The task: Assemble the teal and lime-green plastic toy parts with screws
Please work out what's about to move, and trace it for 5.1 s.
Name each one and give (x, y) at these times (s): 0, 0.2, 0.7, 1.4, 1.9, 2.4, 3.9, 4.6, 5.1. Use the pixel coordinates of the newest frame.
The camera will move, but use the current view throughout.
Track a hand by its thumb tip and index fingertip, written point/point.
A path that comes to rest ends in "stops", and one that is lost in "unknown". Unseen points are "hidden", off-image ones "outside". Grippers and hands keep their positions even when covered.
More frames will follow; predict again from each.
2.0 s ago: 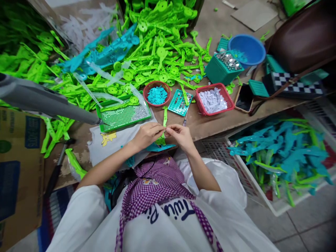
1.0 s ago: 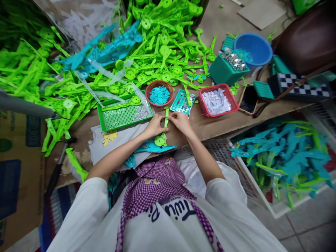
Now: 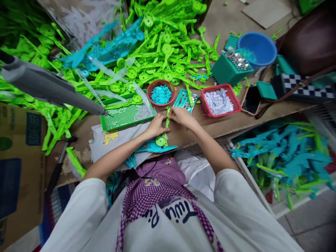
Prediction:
left hand: (168, 130)/(168, 119) (168, 130)/(169, 119) (167, 128)/(168, 120) (164, 131)/(169, 131) (160, 131)/(164, 124) (165, 129)/(167, 128) (166, 132)/(165, 129) stops

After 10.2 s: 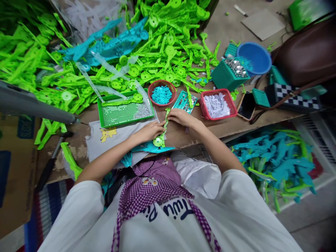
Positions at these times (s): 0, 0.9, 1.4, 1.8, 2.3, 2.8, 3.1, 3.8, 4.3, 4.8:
left hand: (162, 133)/(163, 135) (162, 132)/(164, 134) (162, 133)/(163, 135) (158, 133)/(164, 132) (164, 122)/(168, 121) (164, 122)/(166, 124) (164, 122)/(166, 123) (164, 121)/(166, 123) stops
right hand: (167, 118)/(166, 120) (170, 118)/(167, 118) (167, 121)/(167, 121) (167, 122)/(167, 121) (166, 122)/(169, 123) (166, 127)/(164, 128) (170, 127)/(167, 125) (168, 129)/(162, 127) (170, 129)/(163, 128) (170, 129)/(163, 124)

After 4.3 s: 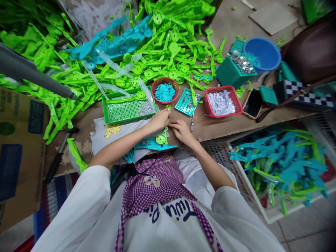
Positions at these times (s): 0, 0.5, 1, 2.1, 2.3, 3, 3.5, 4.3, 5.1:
long teal toy body with lime-green limb: (131, 153) (131, 153) (131, 153) (128, 150) (128, 150) (127, 151) stops
left hand: (167, 119)/(170, 119) (166, 118)/(169, 118) (164, 126)/(166, 123) (159, 139)/(163, 136) (158, 142)/(163, 137) (153, 145)/(160, 140) (155, 144)/(162, 143) (150, 145)/(156, 139) (152, 145)/(153, 143)
right hand: (172, 127)/(166, 126) (173, 127)/(166, 122) (170, 129)/(165, 123) (165, 126)/(165, 124) (165, 125)/(165, 124) (165, 125)/(166, 124) (166, 126)/(167, 123) (164, 128)/(167, 121) (164, 128)/(166, 122)

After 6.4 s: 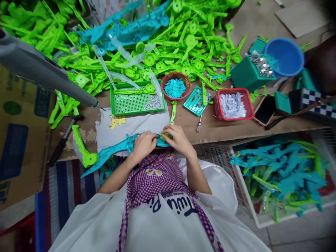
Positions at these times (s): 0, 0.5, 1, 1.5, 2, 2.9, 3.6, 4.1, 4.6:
left hand: (154, 139)/(159, 137) (154, 139)/(159, 137) (148, 138)/(153, 141) (151, 137)/(151, 141) (150, 134)/(158, 130) (172, 116)/(174, 112) (172, 116)/(176, 116) (167, 120)/(174, 117) (168, 120)/(174, 117)
right hand: (162, 135)/(161, 135) (161, 142)/(159, 140) (161, 142)/(160, 140) (161, 141)/(160, 140) (179, 127)/(175, 124) (176, 126)/(171, 120) stops

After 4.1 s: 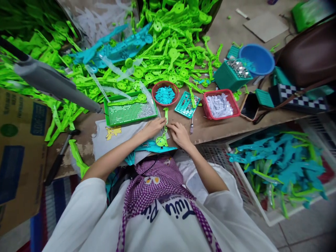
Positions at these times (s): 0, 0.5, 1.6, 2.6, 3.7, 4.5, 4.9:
lime-green plastic toy arm with round hub: (165, 127) (166, 127) (165, 116) (166, 128) stops
translucent plastic cover strip: (115, 91) (115, 91) (111, 90) (185, 110) (168, 120) stops
right hand: (171, 129)/(166, 126) (172, 128)/(165, 127) (123, 101)/(120, 93) (176, 115)/(176, 116) (166, 123)/(169, 118) (168, 117)/(164, 112) (168, 116)/(165, 111)

